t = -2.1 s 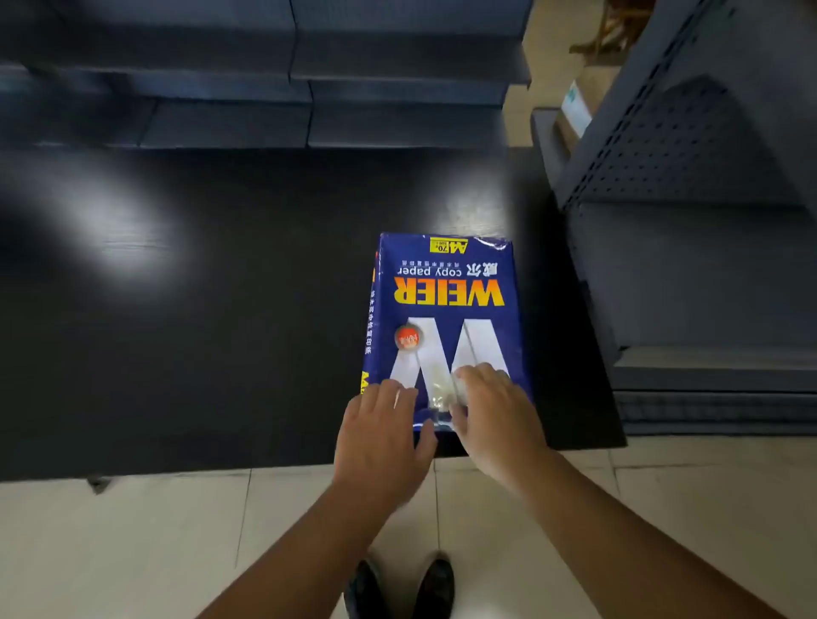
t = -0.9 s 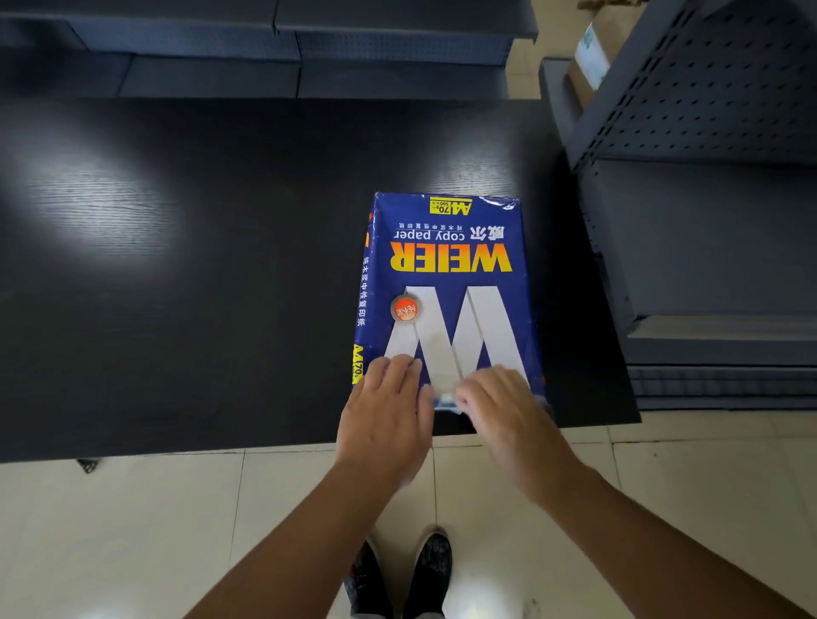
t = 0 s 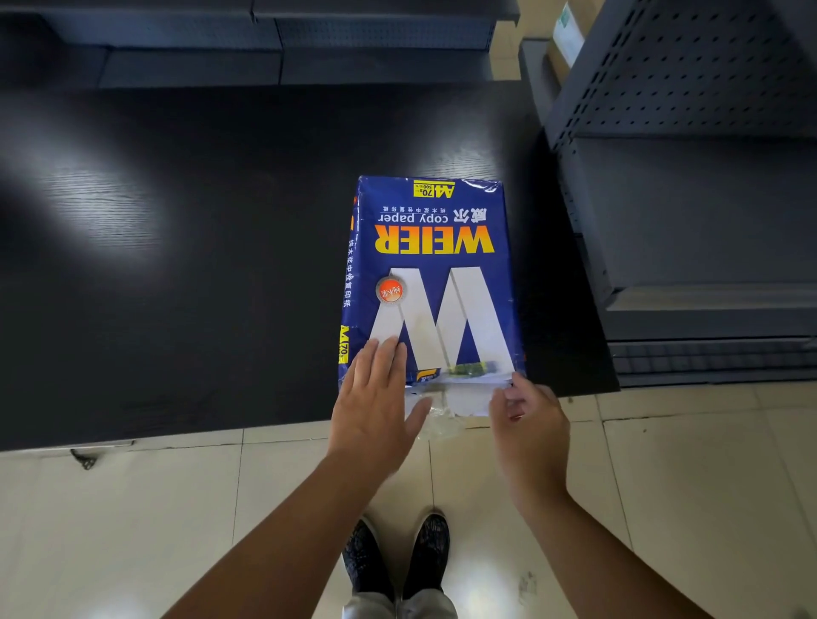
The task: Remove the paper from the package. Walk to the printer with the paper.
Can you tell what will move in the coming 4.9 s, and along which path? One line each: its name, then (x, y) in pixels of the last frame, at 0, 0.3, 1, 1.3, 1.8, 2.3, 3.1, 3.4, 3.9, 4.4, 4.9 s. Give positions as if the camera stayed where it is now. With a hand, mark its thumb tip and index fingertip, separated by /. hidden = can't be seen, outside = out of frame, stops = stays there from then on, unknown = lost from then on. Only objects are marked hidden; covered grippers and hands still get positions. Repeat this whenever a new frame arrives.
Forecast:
stack of white paper: (472, 382) (467, 383) (443, 422) (434, 454) (449, 591) outside hidden hidden hidden hidden hidden
left hand: (429, 395)/(399, 340) (429, 394)/(398, 341) (360, 397)/(338, 376) (364, 440)/(348, 404) outside/(337, 574) outside unknown
right hand: (501, 390)/(512, 372) (500, 377)/(507, 377) (515, 466)/(513, 479) (505, 470)/(514, 452) outside/(548, 587) outside unknown

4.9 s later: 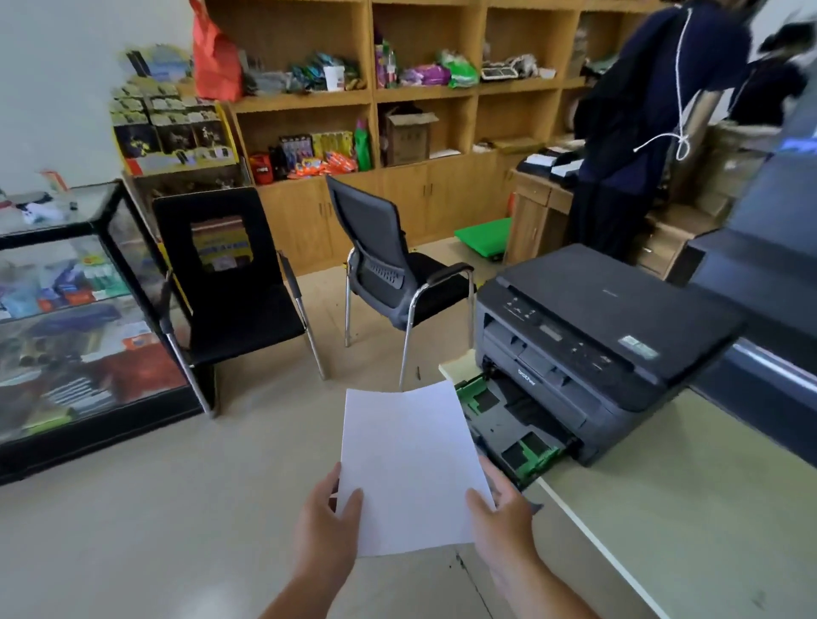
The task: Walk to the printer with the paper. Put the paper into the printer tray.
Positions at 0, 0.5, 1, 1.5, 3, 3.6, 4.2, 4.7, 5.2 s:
stack of white paper: (410, 468) (462, 413) (472, 405) (486, 401) (503, 390) (503, 395) (499, 381) stops
black printer paper tray: (507, 433) (507, 433) (507, 433) (507, 433) (507, 433) (507, 433) (490, 407) (489, 410) (507, 402)
left hand: (358, 495)/(358, 465) (419, 413)/(427, 390) (439, 395)/(448, 379) (456, 391)/(465, 385) (469, 376)/(466, 378) (472, 382)/(474, 382) (452, 392)/(454, 392) (429, 411)/(437, 412) (462, 397)/(472, 394)
right hand: (477, 499)/(470, 458) (501, 469)/(511, 446) (492, 468)/(509, 457) (505, 454)/(523, 449) (538, 462)/(531, 458) (538, 459)/(530, 456) (491, 425)/(485, 435) (452, 436)/(459, 439) (488, 420)/(497, 417)

